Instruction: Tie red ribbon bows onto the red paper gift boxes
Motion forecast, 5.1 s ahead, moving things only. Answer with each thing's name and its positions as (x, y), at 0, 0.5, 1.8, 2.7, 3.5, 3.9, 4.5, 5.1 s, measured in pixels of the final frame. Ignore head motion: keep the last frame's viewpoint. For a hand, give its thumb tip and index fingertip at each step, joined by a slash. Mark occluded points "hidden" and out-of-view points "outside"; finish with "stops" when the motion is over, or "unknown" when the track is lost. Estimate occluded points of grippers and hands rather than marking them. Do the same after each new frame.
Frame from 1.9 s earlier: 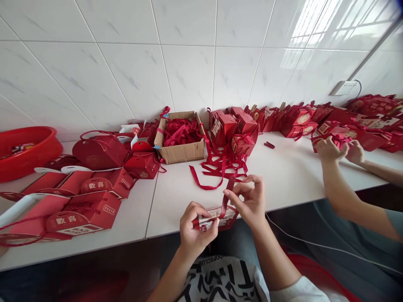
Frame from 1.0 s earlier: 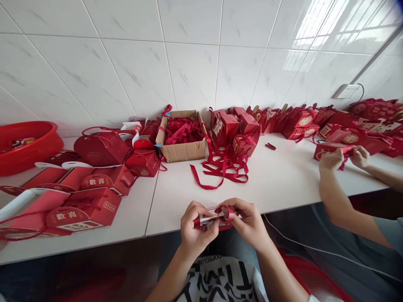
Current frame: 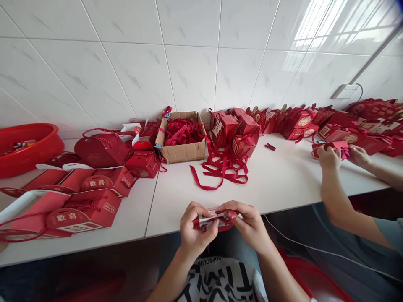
red gift box with white floral panel: (215, 221) (214, 223) (213, 221) (215, 222) (213, 219) (214, 220) (201, 173) (195, 162)
short dark red ribbon strap: (229, 216) (228, 220) (225, 222) (225, 219) (225, 220) (226, 218) (206, 160) (198, 149)
left hand: (215, 220)/(210, 220) (216, 220)/(213, 215) (218, 220)/(216, 217) (215, 218)/(216, 208) (215, 219)/(216, 212) (215, 218)/(214, 216) (202, 162)/(201, 161) (194, 154)/(193, 154)
right hand: (226, 213)/(219, 212) (226, 218)/(219, 221) (225, 220)/(222, 215) (223, 215)/(222, 213) (223, 216)/(222, 215) (225, 218)/(222, 215) (203, 164)/(205, 160) (195, 153)/(197, 150)

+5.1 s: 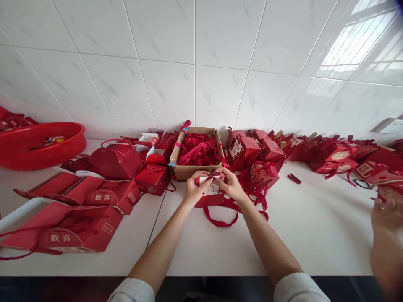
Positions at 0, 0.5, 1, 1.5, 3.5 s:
red gift box with white floral panel: (212, 190) (210, 198) (213, 197) (229, 185) (291, 162)
left hand: (212, 180)/(210, 179) (212, 185)/(210, 182) (213, 185)/(209, 183) (214, 188)/(208, 178) (217, 196)/(219, 186)
right hand: (214, 180)/(215, 176) (212, 186)/(216, 183) (214, 187)/(220, 179) (230, 195)/(234, 180) (291, 178)/(302, 174)

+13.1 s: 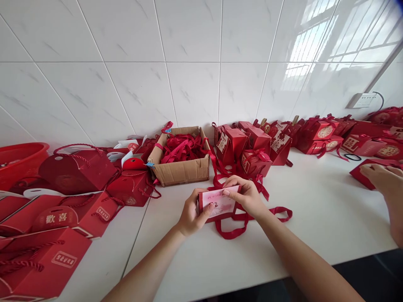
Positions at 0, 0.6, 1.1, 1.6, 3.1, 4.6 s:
left hand: (212, 204)/(208, 193) (190, 167)/(188, 162) (185, 190)/(187, 188) (186, 175)/(186, 185) (187, 177)/(187, 182) (193, 169)/(189, 179)
right hand: (223, 192)/(226, 191) (223, 192)/(221, 191) (224, 194)/(219, 193) stops

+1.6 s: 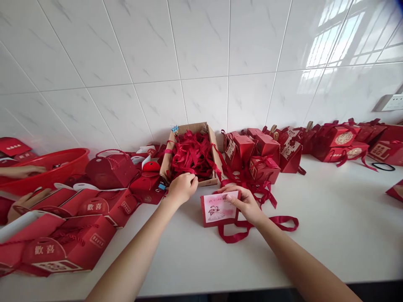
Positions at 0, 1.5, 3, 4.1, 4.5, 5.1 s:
red gift box with pink panel: (220, 209) (218, 208) (218, 209) (217, 209) (216, 201) (209, 198)
red ribbon strap with gold pin: hidden hidden hidden (183, 148) (186, 146) (202, 160)
long red satin ribbon: hidden hidden hidden (165, 191) (170, 204) hidden
left hand: (195, 178)/(195, 186) (196, 180)/(196, 184) (201, 172)/(197, 181) (174, 147)/(177, 149) (173, 141)/(178, 144) (200, 155)/(205, 162)
right hand: (227, 196)/(223, 195) (225, 198)/(220, 196) (225, 198)/(221, 195) (225, 195)/(221, 195) (220, 189)/(220, 188) (205, 164)/(205, 157)

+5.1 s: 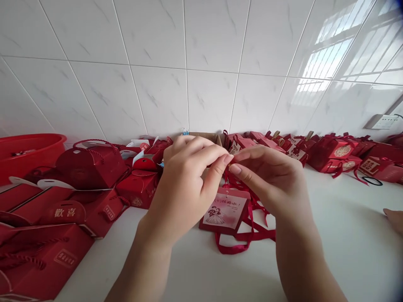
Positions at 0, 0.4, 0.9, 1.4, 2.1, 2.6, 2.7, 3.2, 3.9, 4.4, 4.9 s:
red gift box with pink panel: (225, 211) (225, 211) (225, 211) (225, 211) (225, 211) (226, 212) (226, 211) (223, 216) (222, 217) (225, 214) (221, 223)
red ribbon strap with gold pin: (229, 164) (231, 166) (254, 181) (266, 224) (259, 214) (278, 189) (273, 192) (235, 193) (232, 197) stops
left hand: (228, 157)/(229, 167) (226, 161)/(235, 170) (241, 170)/(246, 168) (252, 185)/(252, 187) (245, 181)/(242, 178) (224, 198)/(217, 178) (223, 197)/(219, 189) (222, 200)/(221, 199) (221, 200)/(219, 199) (228, 213)/(217, 203) (229, 210)/(215, 212)
right hand: (235, 170)/(233, 161) (238, 171)/(235, 163) (251, 167)/(250, 172) (264, 187)/(262, 185) (263, 185)/(263, 186) (287, 175)/(282, 181) (282, 181)/(278, 183) (234, 207)/(231, 206) (230, 203)/(228, 203) (229, 205)/(234, 203) (230, 208)/(231, 206)

